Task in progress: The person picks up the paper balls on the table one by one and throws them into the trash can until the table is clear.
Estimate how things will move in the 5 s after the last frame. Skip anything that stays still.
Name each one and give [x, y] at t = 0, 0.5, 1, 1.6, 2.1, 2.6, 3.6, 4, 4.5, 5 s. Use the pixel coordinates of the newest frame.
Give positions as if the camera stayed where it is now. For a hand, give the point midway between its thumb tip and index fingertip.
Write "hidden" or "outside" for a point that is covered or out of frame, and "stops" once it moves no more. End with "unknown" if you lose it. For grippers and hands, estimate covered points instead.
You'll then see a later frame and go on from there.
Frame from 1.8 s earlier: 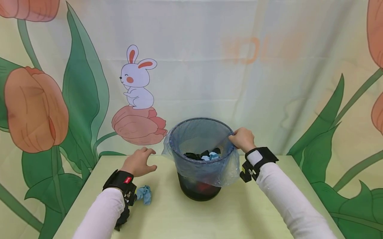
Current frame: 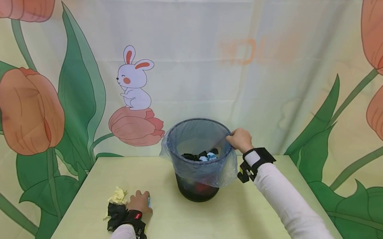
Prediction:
blue crumpled paper ball: [148, 200] [150, 200] [150, 185] [148, 166] [150, 152] [150, 142] [166, 131] [179, 131] [188, 130] [196, 138]
left hand: [151, 195] [151, 193] [153, 179] [151, 162] [153, 149] [154, 140] [169, 130] [179, 130] [187, 130] [195, 137]

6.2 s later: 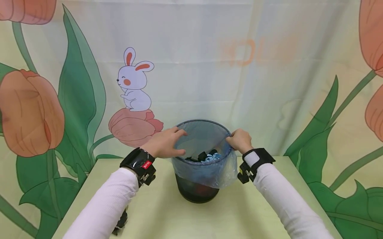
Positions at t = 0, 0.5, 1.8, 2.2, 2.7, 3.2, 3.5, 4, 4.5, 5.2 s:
black crumpled paper ball: [121, 222] [121, 222] [121, 222] [124, 220] [125, 223] [128, 220] [129, 217] [135, 204] [137, 185] [140, 160]
left hand: [183, 141] [165, 147] [134, 196] [133, 209] [134, 214] [136, 210] [136, 208] [141, 195] [142, 179] [143, 158]

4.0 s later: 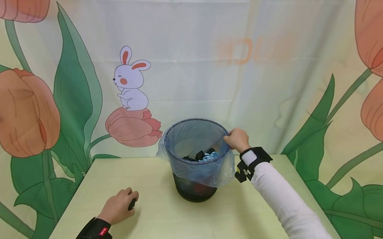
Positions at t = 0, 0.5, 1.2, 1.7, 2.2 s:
black crumpled paper ball: [132, 204] [134, 185] [136, 160] [140, 150] [151, 140]
left hand: [138, 195] [139, 179] [140, 157] [145, 147] [154, 140]

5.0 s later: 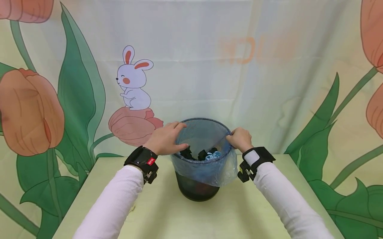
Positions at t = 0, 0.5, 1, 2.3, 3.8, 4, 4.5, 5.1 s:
yellow crumpled paper ball: [132, 208] [132, 208] [132, 208] [128, 204] [135, 208] [136, 206] [136, 189] [137, 168]
left hand: [184, 134] [163, 138] [147, 152] [135, 194] [138, 200] [138, 198] [139, 184] [141, 165]

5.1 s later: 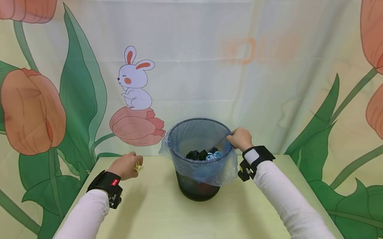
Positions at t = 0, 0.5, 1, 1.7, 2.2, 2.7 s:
yellow crumpled paper ball: [138, 167] [137, 152] [146, 143] [168, 131] [183, 128] [191, 133]
left hand: [141, 165] [140, 153] [149, 143] [168, 132] [181, 129] [189, 133]

